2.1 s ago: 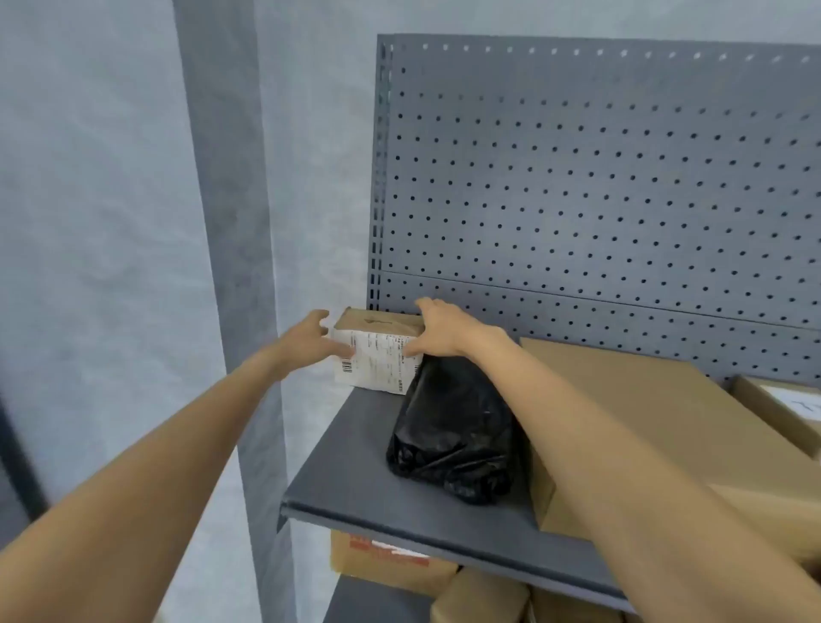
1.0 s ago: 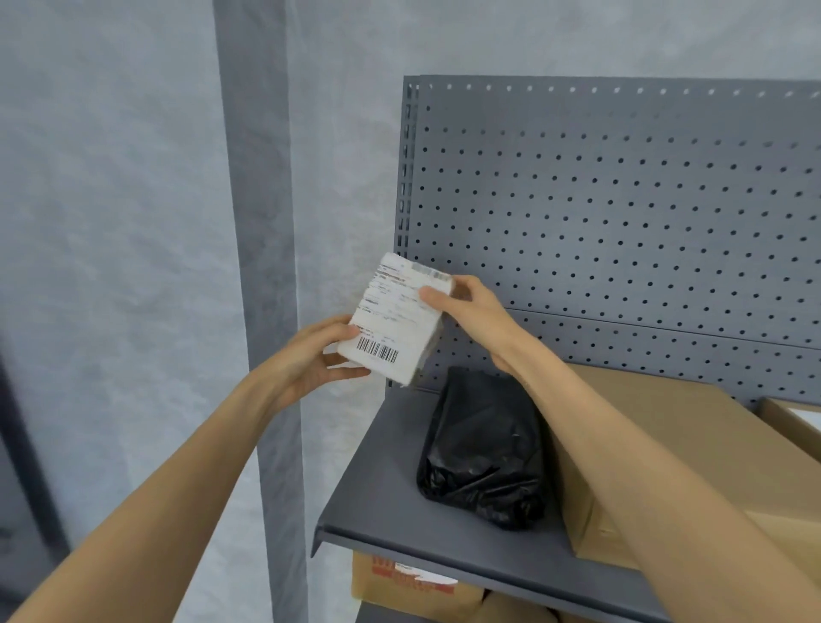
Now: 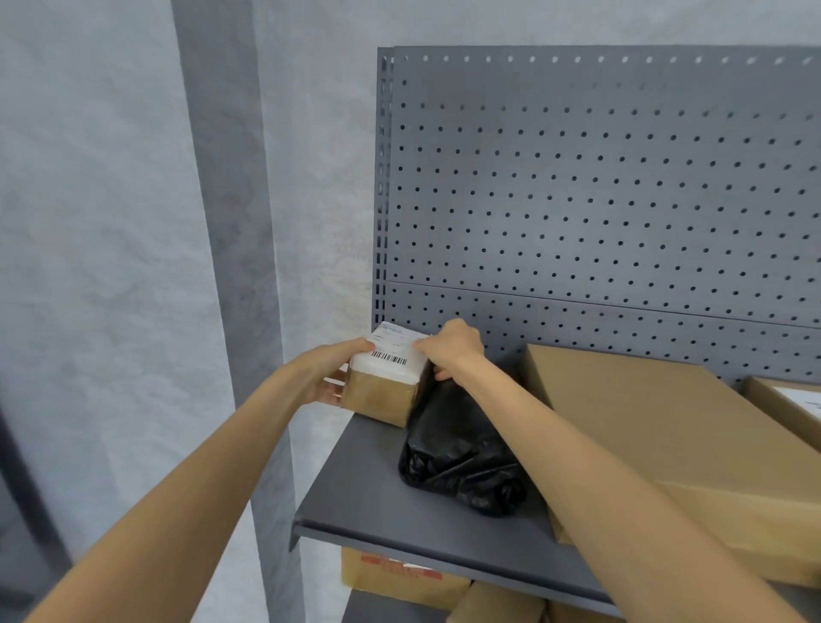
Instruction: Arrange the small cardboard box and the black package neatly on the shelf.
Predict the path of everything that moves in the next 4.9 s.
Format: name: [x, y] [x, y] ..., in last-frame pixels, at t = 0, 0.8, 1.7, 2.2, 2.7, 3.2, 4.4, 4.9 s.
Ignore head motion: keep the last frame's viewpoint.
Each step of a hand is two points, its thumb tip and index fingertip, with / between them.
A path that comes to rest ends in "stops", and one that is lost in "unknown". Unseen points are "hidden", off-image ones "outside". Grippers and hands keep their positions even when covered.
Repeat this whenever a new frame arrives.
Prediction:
small cardboard box with white label: [386, 374] [424, 407] stops
black package with torn label: [462, 450] [462, 450] [492, 372] [493, 324] [552, 301] [542, 351] [488, 384] [473, 425]
left hand: [375, 351]/[370, 366] [436, 402]/[421, 426] [452, 352]/[453, 356] [449, 306]/[448, 295] [504, 328]/[501, 298] [493, 329]/[520, 306] [468, 373]/[462, 361] [461, 418]/[461, 404]
right hand: [419, 345]/[429, 346] [463, 394]/[478, 370] [516, 326]/[502, 302] [509, 370]/[498, 291] [586, 236]/[589, 213] [539, 302]/[515, 262] [504, 373]/[516, 366] [495, 416]/[505, 407]

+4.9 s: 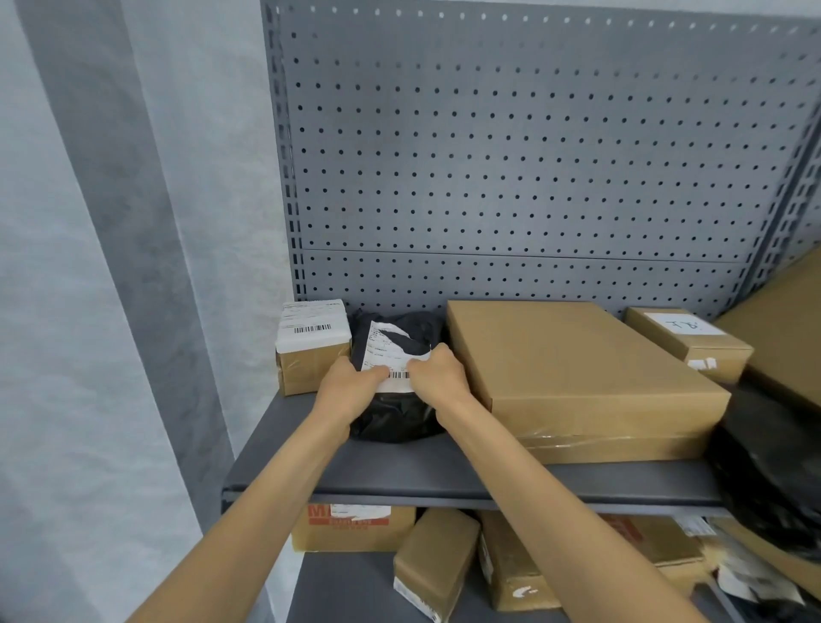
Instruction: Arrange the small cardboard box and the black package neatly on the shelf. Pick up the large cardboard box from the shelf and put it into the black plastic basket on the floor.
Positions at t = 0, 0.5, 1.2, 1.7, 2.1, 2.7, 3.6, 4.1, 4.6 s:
black package with torn label: [395, 375] [387, 378] [444, 395] stops
large flat cardboard box: [580, 379] [580, 379] [580, 379] [599, 388] [647, 305] [678, 235] [664, 222] [762, 248] outside
left hand: [385, 371]/[385, 359] [338, 332]/[315, 317] [428, 311]/[416, 288] [529, 334]/[476, 336] [542, 234]/[503, 267] [603, 202]/[510, 183] [533, 220]/[483, 205] [571, 247]/[537, 224] outside/[800, 314]
right hand: [417, 365]/[428, 357] [398, 342]/[410, 321] [511, 298]/[506, 293] [639, 359]/[649, 350] [687, 273]/[670, 263] [690, 261]/[744, 122] [764, 159]/[761, 123] outside outside

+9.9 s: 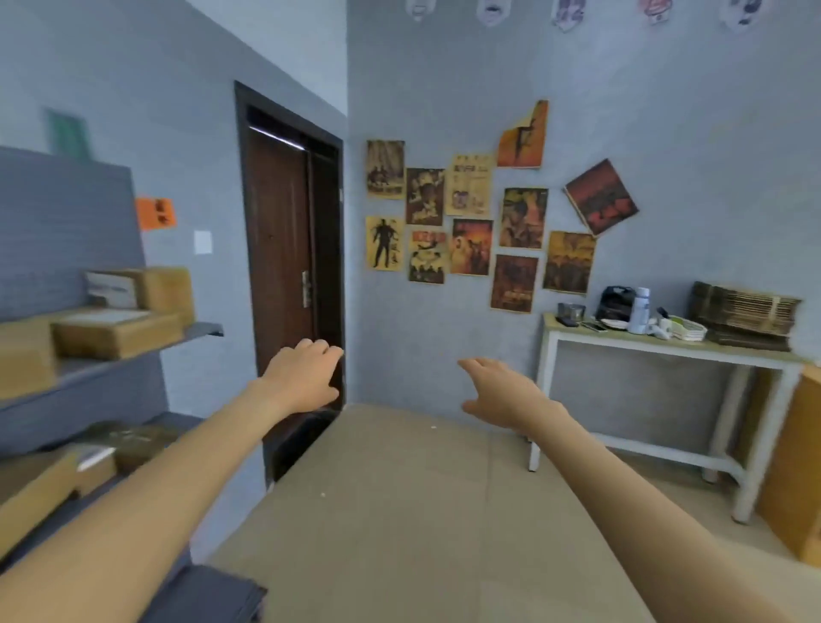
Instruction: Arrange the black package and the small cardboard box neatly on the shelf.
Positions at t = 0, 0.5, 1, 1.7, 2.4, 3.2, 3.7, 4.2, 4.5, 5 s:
left hand: [338, 384]/[342, 347] outside outside outside outside unknown
right hand: [465, 399]/[460, 358] outside outside outside outside outside unknown

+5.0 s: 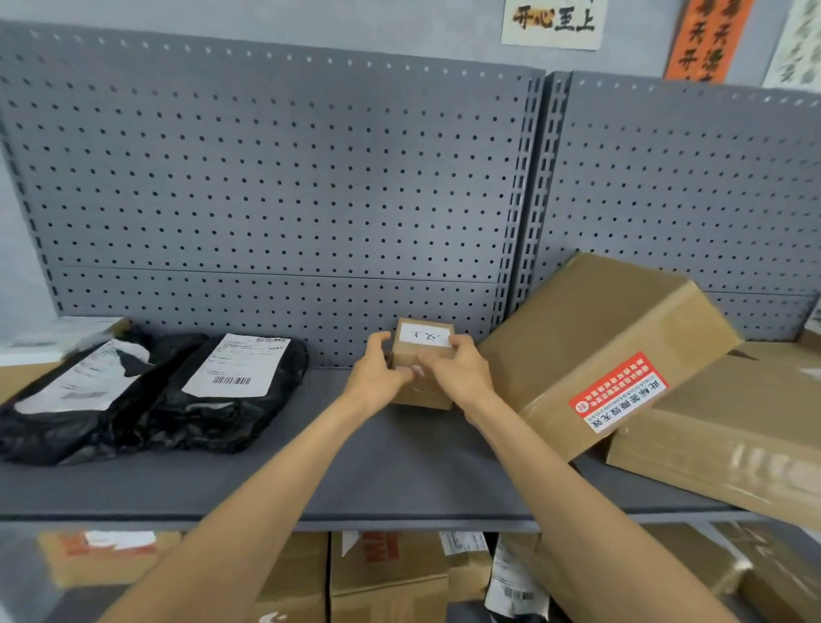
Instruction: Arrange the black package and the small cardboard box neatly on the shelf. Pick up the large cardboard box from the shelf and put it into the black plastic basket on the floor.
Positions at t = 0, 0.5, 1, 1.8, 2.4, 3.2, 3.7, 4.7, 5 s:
small cardboard box with handwritten note: [423, 362] [393, 323] [406, 301] [381, 330] [337, 352] [328, 354] [355, 380] stops
large cardboard box with red sticker: [605, 353] [605, 353] [605, 353] [605, 353] [605, 353] [605, 353] [605, 353] [569, 362] [552, 350]
left hand: [421, 369]/[392, 335] [371, 275]/[365, 295] [386, 310]/[358, 287] [328, 289]/[336, 300] [277, 346]/[274, 325] [274, 344]/[286, 337] [338, 296]/[341, 276] [617, 374]/[580, 334] [640, 413]/[559, 305]
right hand: [422, 351]/[448, 338] [401, 336]/[423, 277] [422, 284]/[434, 298] [417, 308]/[411, 315] [368, 333]/[371, 344] [364, 336]/[365, 353] [400, 305]/[411, 312] [667, 284]/[685, 301] [625, 251]/[639, 260]

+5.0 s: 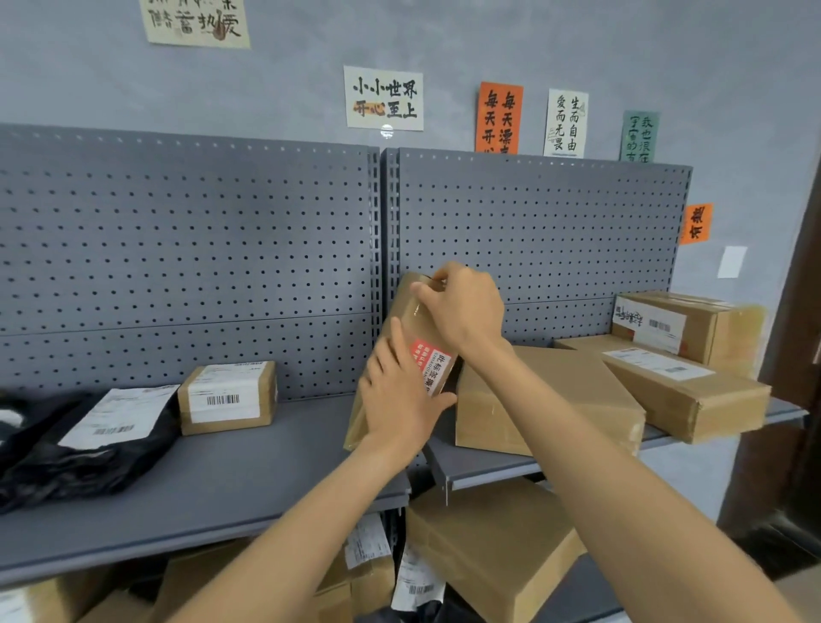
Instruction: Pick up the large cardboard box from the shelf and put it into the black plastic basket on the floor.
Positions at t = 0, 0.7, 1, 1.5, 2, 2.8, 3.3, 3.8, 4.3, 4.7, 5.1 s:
large cardboard box with red sticker: [408, 360] [345, 332] [328, 333] [322, 319] [312, 314] [352, 330] [566, 419] hidden hidden hidden hidden
left hand: [457, 395]/[387, 321] [328, 327]/[297, 300] [284, 324]/[258, 306] [243, 311]/[224, 325] [209, 329]/[221, 319] [256, 335]/[257, 321] [432, 415]/[438, 391] unknown
right hand: [419, 277]/[436, 282] [395, 350]/[419, 357] [372, 346]/[419, 349] [381, 330]/[405, 332] [380, 312]/[391, 293] [426, 332]/[435, 306] [713, 540]/[736, 487] unknown

